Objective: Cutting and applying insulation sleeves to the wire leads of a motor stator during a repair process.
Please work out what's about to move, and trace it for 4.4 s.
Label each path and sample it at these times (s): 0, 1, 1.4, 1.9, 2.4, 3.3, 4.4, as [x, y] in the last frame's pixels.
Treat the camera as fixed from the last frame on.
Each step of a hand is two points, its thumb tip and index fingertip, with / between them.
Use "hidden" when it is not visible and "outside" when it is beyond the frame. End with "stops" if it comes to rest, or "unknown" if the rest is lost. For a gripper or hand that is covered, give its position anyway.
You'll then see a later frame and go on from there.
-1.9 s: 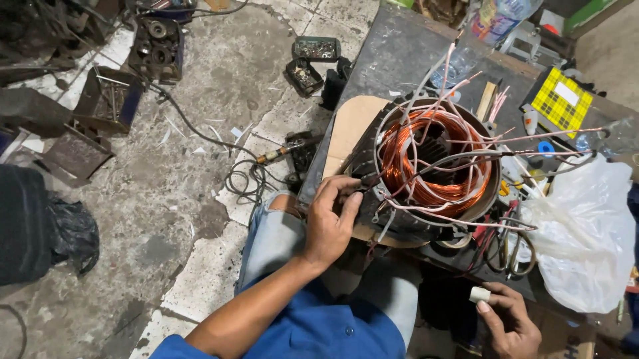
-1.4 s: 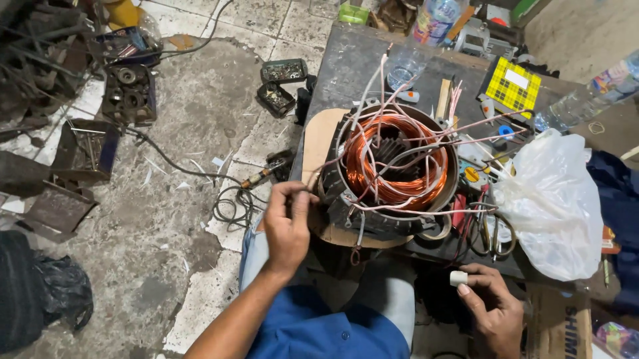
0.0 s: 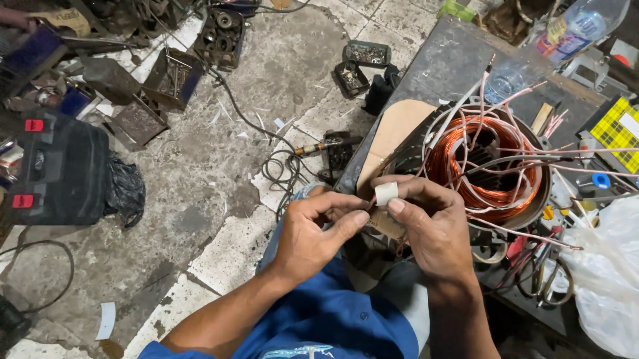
white insulation paper strip: [386, 193] [386, 218] [366, 212] stops
red lead wire with white sleeve: [423, 165] [418, 174] [415, 172] [413, 177] [415, 176] [415, 174] [408, 169]
left hand: [365, 216]/[366, 206] [358, 216]/[362, 208] [350, 218]/[349, 197] [350, 220]/[357, 195] [352, 223]/[361, 195] [351, 221]/[360, 204] [343, 213]/[363, 209]
right hand: [389, 204]/[389, 199] [389, 226]/[389, 228] [369, 220]/[369, 213] [366, 219]/[360, 210] [366, 220]/[361, 216] [365, 222]/[362, 220] [375, 220]/[358, 214]

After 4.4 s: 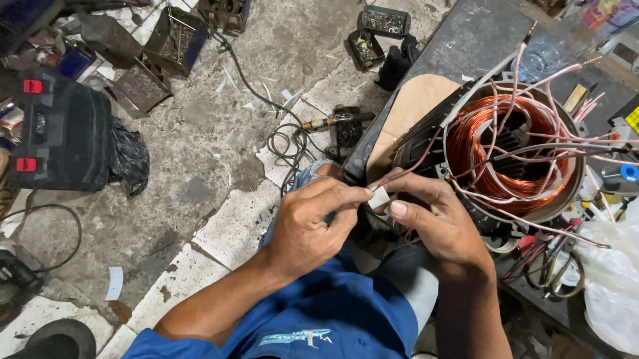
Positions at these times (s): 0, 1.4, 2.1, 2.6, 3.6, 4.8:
red lead wire with white sleeve: [428, 150] [423, 148] [422, 149] [426, 151] [424, 150] [416, 150]
left hand: [352, 196]/[375, 193] [363, 200]/[364, 192] [366, 197]/[364, 196] [362, 199]/[368, 195] [360, 197]/[363, 186] [359, 200]/[364, 182]
right hand: [387, 205]/[367, 197] [373, 192]/[370, 193] [370, 197]/[369, 191] [371, 197]/[368, 185] [375, 198]/[373, 195] [381, 182]/[376, 202]

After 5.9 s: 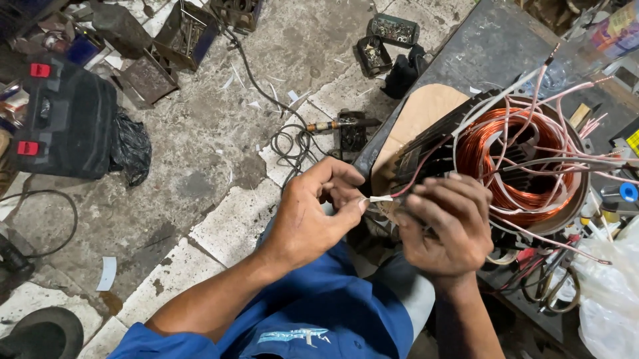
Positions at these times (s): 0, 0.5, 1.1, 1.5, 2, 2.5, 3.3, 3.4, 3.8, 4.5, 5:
white insulation paper strip: [380, 198] [383, 204] [383, 200] [376, 204] [378, 208] [383, 213] [384, 212] [387, 216] [375, 213] [376, 207] [427, 199]
red lead wire with white sleeve: [425, 159] [427, 166] [427, 168] [436, 159] [440, 151] [437, 160] [429, 170] [433, 172] [439, 158] [417, 150] [475, 124]
white plastic bag: [609, 294] [609, 294] [609, 294] [609, 294] [609, 294] [609, 294] [609, 294] [609, 294] [609, 294] [609, 294] outside
left hand: [358, 205]/[361, 183] [360, 208]/[359, 186] [361, 210]/[364, 201] [363, 208]/[374, 219] [364, 204]/[349, 197] [369, 210]/[353, 202] [369, 214]/[354, 206] [370, 217]/[356, 209] [361, 215]/[355, 221] [369, 212]/[373, 199] [423, 217]/[424, 198]
right hand: [395, 205]/[406, 200] [396, 199]/[382, 215] [400, 197]/[386, 206] [392, 203]/[379, 199] [389, 200]/[385, 186] [384, 206]/[391, 201] [395, 219]/[392, 233] [381, 220]/[377, 227] [381, 207]/[380, 208] [555, 291]/[560, 278] [619, 340]/outside

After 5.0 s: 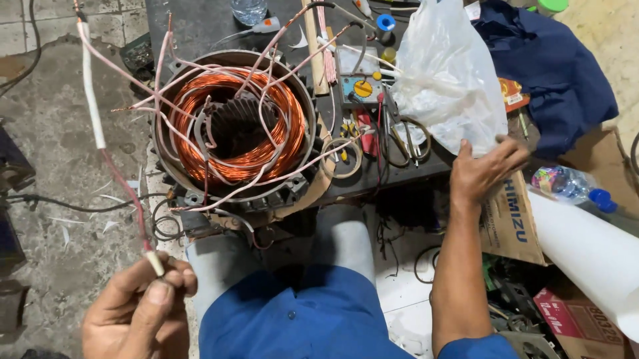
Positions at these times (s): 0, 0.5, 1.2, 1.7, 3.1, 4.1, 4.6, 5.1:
white insulation paper strip: [155, 262] [226, 195] [220, 185] [220, 186] [218, 187] [224, 204] [214, 218] [206, 216]
red lead wire with white sleeve: [112, 168] [165, 134] [156, 137] [157, 136] [155, 137] [160, 147] [158, 159] [151, 158]
white plastic bag: [449, 80] [446, 73] [432, 66] [447, 52] [447, 41] [438, 59] stops
left hand: [160, 285]/[159, 258] [238, 214]/[223, 191] [228, 201]/[218, 183] [230, 201]/[217, 182] [230, 200]/[216, 184] [234, 219]/[223, 202] [225, 236]/[218, 217] [217, 234]/[209, 214]
right hand: [466, 140]/[496, 142] [479, 102]/[486, 97] [453, 103]/[447, 82] [476, 80]/[476, 63] [469, 65]/[474, 36] [405, 99]/[399, 100] [390, 94]/[396, 92] [398, 88]/[395, 96]

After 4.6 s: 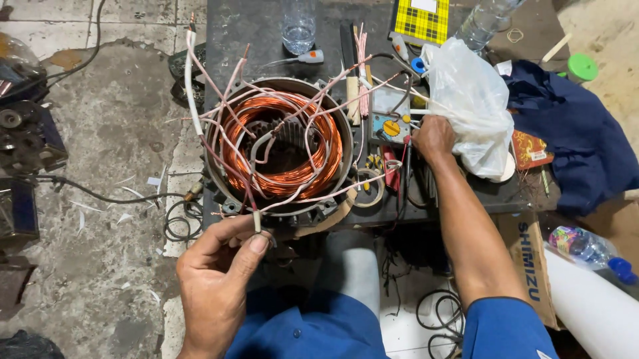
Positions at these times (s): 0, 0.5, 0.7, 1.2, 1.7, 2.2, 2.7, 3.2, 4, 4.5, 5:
white insulation paper strip: [257, 221] [250, 219] [255, 216] [266, 219] [260, 216] [266, 215] [259, 217] [229, 227] [199, 256] [186, 274] [200, 255]
red lead wire with white sleeve: [219, 160] [213, 158] [217, 158] [222, 162] [220, 156] [224, 155] [222, 160] [206, 170] [191, 201] [182, 214] [202, 199]
black insulation sleeve tube: hidden hidden hidden hidden hidden hidden [446, 124] [409, 210] [331, 254] [228, 291] [256, 263]
left hand: [264, 240]/[259, 221] [257, 236]/[252, 217] [262, 234]/[259, 215] [269, 237]/[268, 215] [264, 234]/[261, 214] [269, 233]/[268, 213] [264, 233]/[263, 213] [229, 243]/[233, 222] [196, 272]/[199, 250] [183, 284]/[191, 261] [186, 271]/[182, 254]
right hand: [418, 131]/[424, 130] [428, 127]/[423, 134] [418, 128]/[426, 138] [407, 133]/[418, 138] [412, 126]/[421, 139] [412, 129]/[421, 128] [438, 119]/[440, 120] [421, 227]/[435, 216] [306, 261]/[309, 248] [216, 264]/[188, 259] [259, 234]/[209, 238]

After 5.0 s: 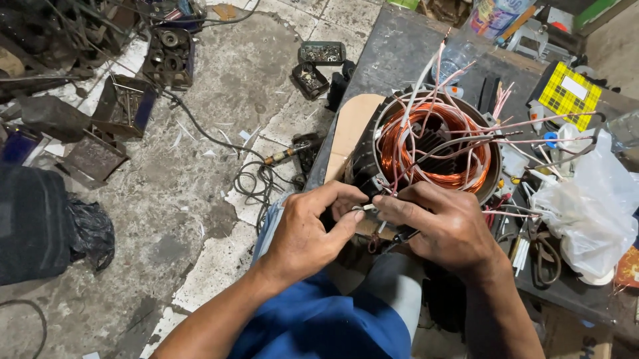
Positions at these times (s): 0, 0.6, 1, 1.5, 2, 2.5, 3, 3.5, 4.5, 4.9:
white insulation paper strip: [367, 207] [373, 206] [374, 191] [377, 184] [391, 182] [395, 177] stops
red lead wire with white sleeve: [394, 165] [400, 159] [394, 152] [391, 144] [400, 142] stops
black insulation sleeve tube: [404, 236] [410, 217] [504, 214] [450, 216] [468, 215] [450, 223] [439, 223] [430, 221] stops
left hand: [361, 214]/[365, 199] [359, 212]/[371, 204] [367, 202]/[377, 183] [371, 199]/[378, 178] [384, 193]/[392, 177] [388, 184]/[397, 170] stops
right hand: [410, 214]/[380, 198] [428, 223]/[382, 199] [487, 195]/[458, 184] [520, 201]/[462, 189] [443, 204]/[448, 190] [416, 197]/[425, 191] [401, 192]/[408, 188] [396, 192]/[399, 190] stops

